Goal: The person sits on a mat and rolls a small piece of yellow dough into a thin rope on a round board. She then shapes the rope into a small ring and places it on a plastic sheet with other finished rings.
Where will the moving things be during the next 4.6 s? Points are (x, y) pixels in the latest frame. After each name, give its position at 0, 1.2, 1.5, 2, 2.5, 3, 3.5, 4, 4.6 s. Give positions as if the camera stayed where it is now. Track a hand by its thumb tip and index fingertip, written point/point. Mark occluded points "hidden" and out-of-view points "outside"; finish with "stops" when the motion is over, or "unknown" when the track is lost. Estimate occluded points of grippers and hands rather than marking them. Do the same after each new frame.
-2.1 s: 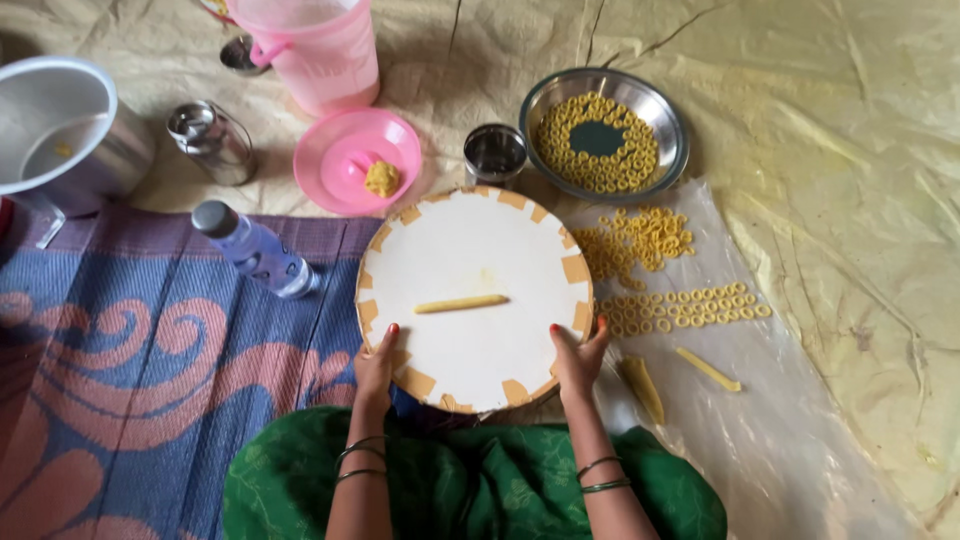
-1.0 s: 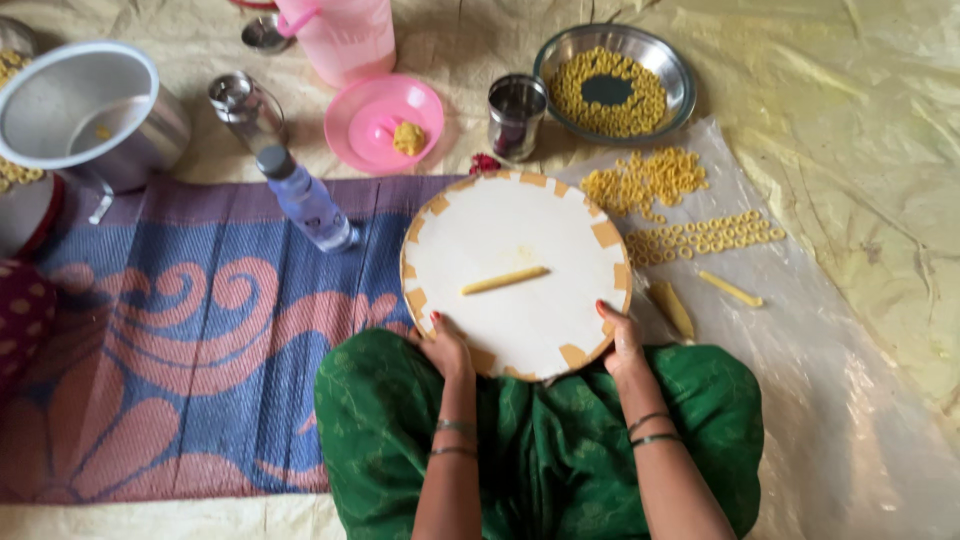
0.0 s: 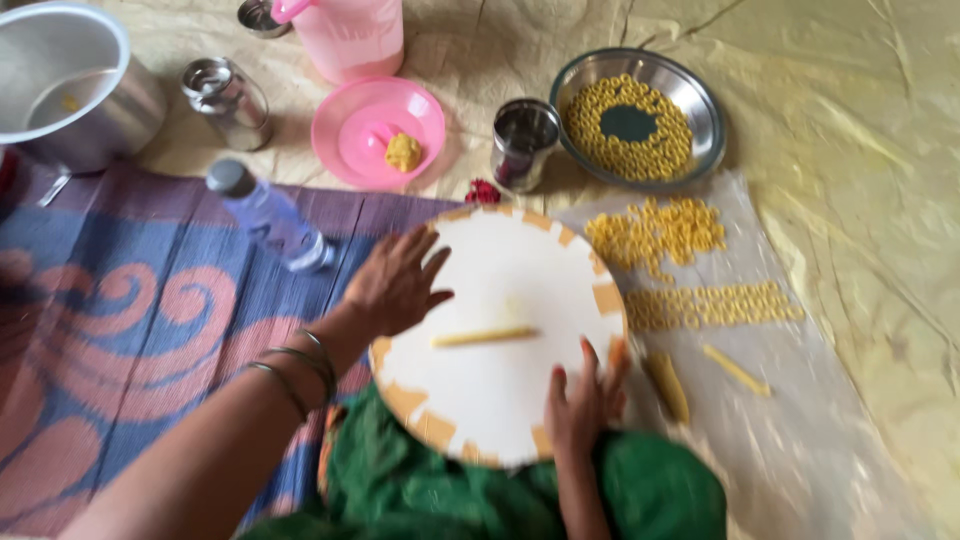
round white board with taped edge: (492, 333) (526, 339) (518, 345) (508, 331) (514, 329) (499, 330) (499, 316) (477, 444) (467, 490)
left hand: (457, 295)/(448, 244) (469, 319)/(460, 276) (448, 308)/(424, 270) (437, 328)/(403, 289) (414, 314)/(388, 314) (388, 313)/(373, 333) (373, 308)/(372, 326) (333, 428)/(314, 448) (419, 343)/(390, 325)
right hand: (558, 369)/(588, 340) (578, 350)/(609, 333) (573, 362)/(603, 350) (575, 355)/(612, 347) (619, 352)/(621, 351) (599, 349)/(608, 349) (620, 343)/(617, 350) (614, 482)/(607, 484) (595, 521)/outside

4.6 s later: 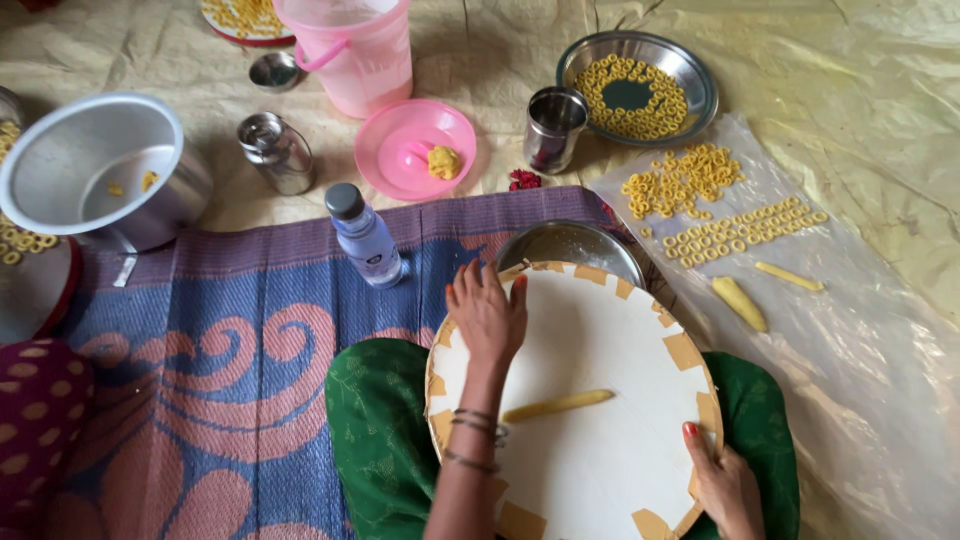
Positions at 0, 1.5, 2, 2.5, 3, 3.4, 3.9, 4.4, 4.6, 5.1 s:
round white board with taped edge: (573, 408) (568, 386) stops
yellow dough rope: (558, 405) (547, 351) (560, 385) (558, 332) (579, 400) (575, 332) (584, 370) (594, 386) (600, 393) (598, 348)
left hand: (522, 274)/(494, 264) (440, 253)/(464, 237) (443, 258)/(468, 241) (464, 253)/(485, 238) stops
right hand: (687, 427)/(696, 455) (501, 342)/(517, 298) (528, 424)/(545, 365) (527, 285)/(542, 246) (577, 443)/(588, 384) (558, 289)/(573, 251) (590, 363)/(601, 321) (608, 408)/(623, 354) (617, 418)/(631, 369) (600, 334)/(605, 290)

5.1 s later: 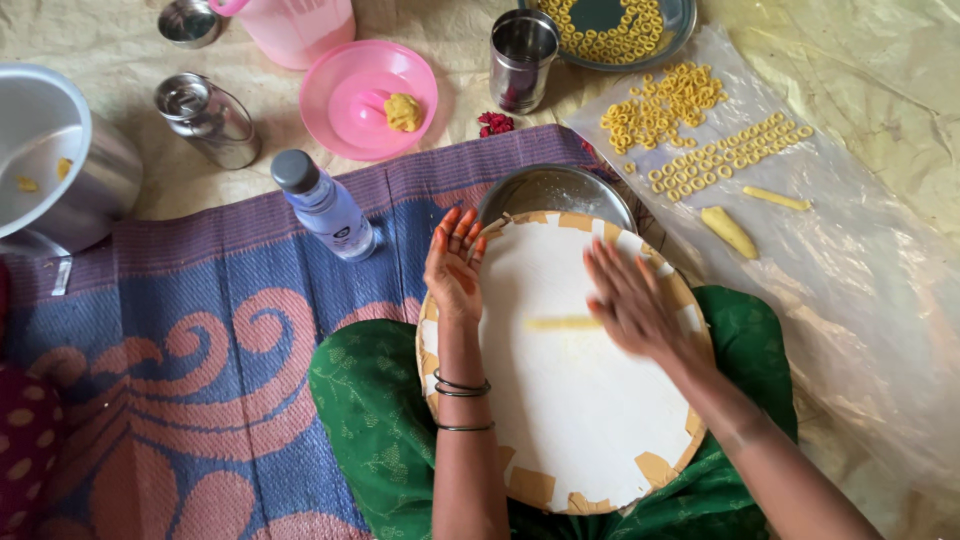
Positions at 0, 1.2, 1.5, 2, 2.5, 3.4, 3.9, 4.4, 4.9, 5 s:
yellow dough rope: (595, 321) (602, 369) (575, 307) (598, 388) (572, 313) (567, 308) (583, 369) (576, 329) (578, 347) (573, 324)
left hand: (436, 232)/(455, 211) (411, 237)/(432, 213) (407, 239)/(428, 215) (405, 240)/(427, 216) (402, 242)/(423, 217) (407, 242)/(427, 217) (416, 238)/(435, 215) stops
right hand: (592, 299)/(592, 252) (527, 404)/(528, 349) (491, 255)/(500, 214) (524, 447)/(518, 392) (482, 284)/(481, 242) (514, 262)/(518, 222) (551, 387)/(552, 332) (529, 310)/(535, 262) (542, 342)/(540, 293) (528, 298)/(530, 253)

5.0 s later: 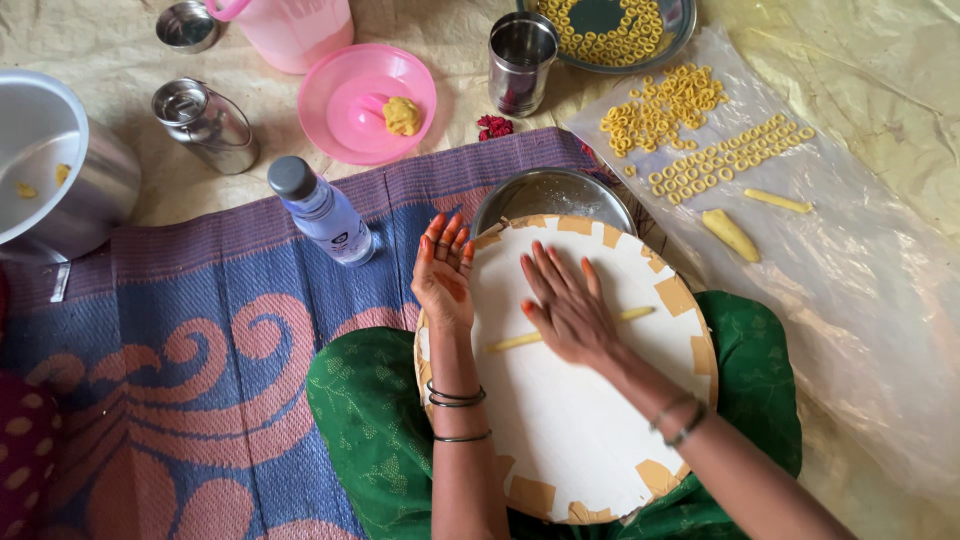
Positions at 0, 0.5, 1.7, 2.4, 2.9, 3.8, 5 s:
yellow dough rope: (573, 328) (587, 367) (597, 394) (589, 389) (574, 339) stops
left hand: (421, 241)/(440, 218) (423, 242)/(442, 219) (422, 245)/(441, 223) (415, 244)/(434, 222) (412, 245)/(431, 221) (390, 253)/(411, 225) (408, 243)/(424, 222)
right hand: (528, 302)/(530, 256) (599, 359)/(606, 306) (585, 399)/(589, 344) (560, 403)/(555, 346) (504, 298)/(514, 251) (479, 317)/(484, 269) (504, 319)/(509, 269)

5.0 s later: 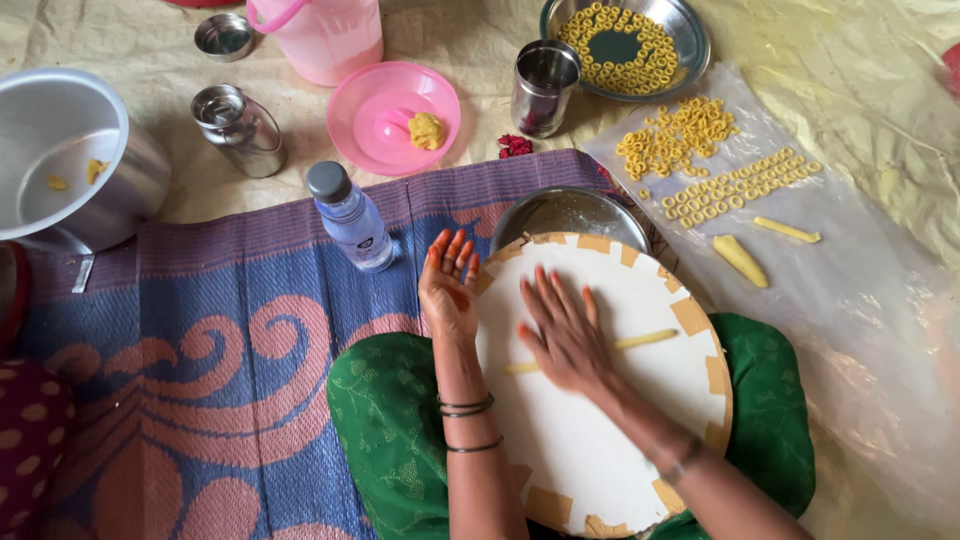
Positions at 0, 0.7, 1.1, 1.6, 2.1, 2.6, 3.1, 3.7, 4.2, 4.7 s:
yellow dough rope: (591, 351) (583, 336) (592, 360) (582, 350) (599, 381) (584, 329) (586, 337) (599, 361) (610, 402) (608, 391)
left hand: (430, 249)/(445, 229) (444, 242)/(455, 223) (451, 239)/(464, 218) (465, 234)/(476, 220) stops
right hand: (521, 327)/(528, 279) (511, 289)/(520, 251) (581, 332)/(585, 285) (571, 306)/(577, 264) (603, 365)/(603, 317) (574, 269)/(577, 233) (576, 287)/(581, 249) (596, 330)/(601, 285) (632, 406)/(642, 352) (624, 379)/(631, 330)

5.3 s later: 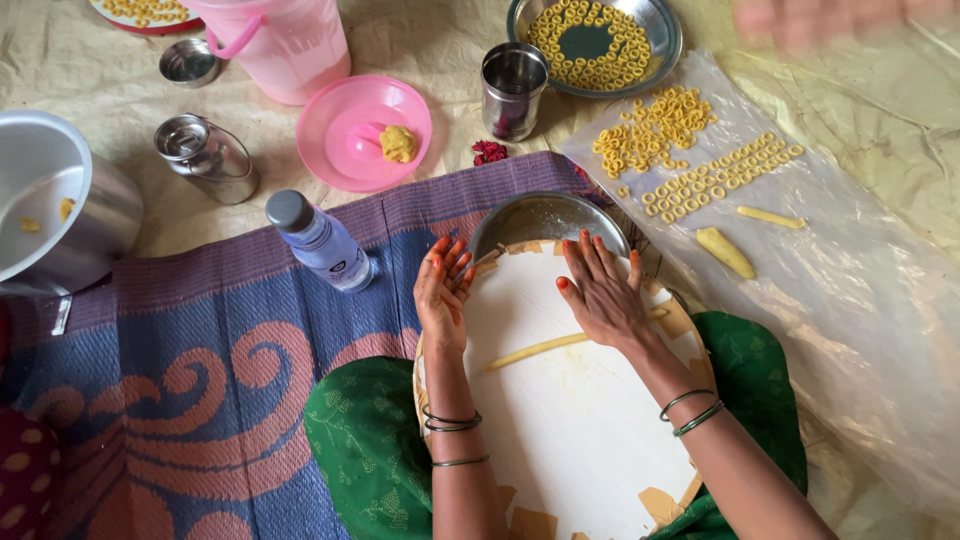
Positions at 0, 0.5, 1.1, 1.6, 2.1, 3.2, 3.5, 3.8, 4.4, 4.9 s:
round white board with taped edge: (564, 396) (564, 397) (565, 391) (562, 342) (543, 266) (546, 263) stops
yellow dough rope: (579, 337) (576, 338) (576, 338) (576, 338) (576, 338) (556, 226) (560, 231) (565, 240) (552, 227) (581, 278)
left hand: (433, 254)/(446, 239) (451, 263)/(434, 250) (440, 307)/(434, 326) (432, 247)/(426, 269) (434, 192)/(431, 211) (419, 240)/(405, 233) (414, 223)/(426, 223) (413, 220)/(431, 217) stops
right hand: (562, 280)/(570, 240) (594, 266)/(595, 241) (671, 284)/(645, 283) (671, 241)/(655, 226) (627, 188)/(621, 172) (549, 213)/(556, 181) (480, 201)/(491, 165) (477, 246)/(477, 208) (461, 201)/(469, 165) (487, 308)/(488, 269)

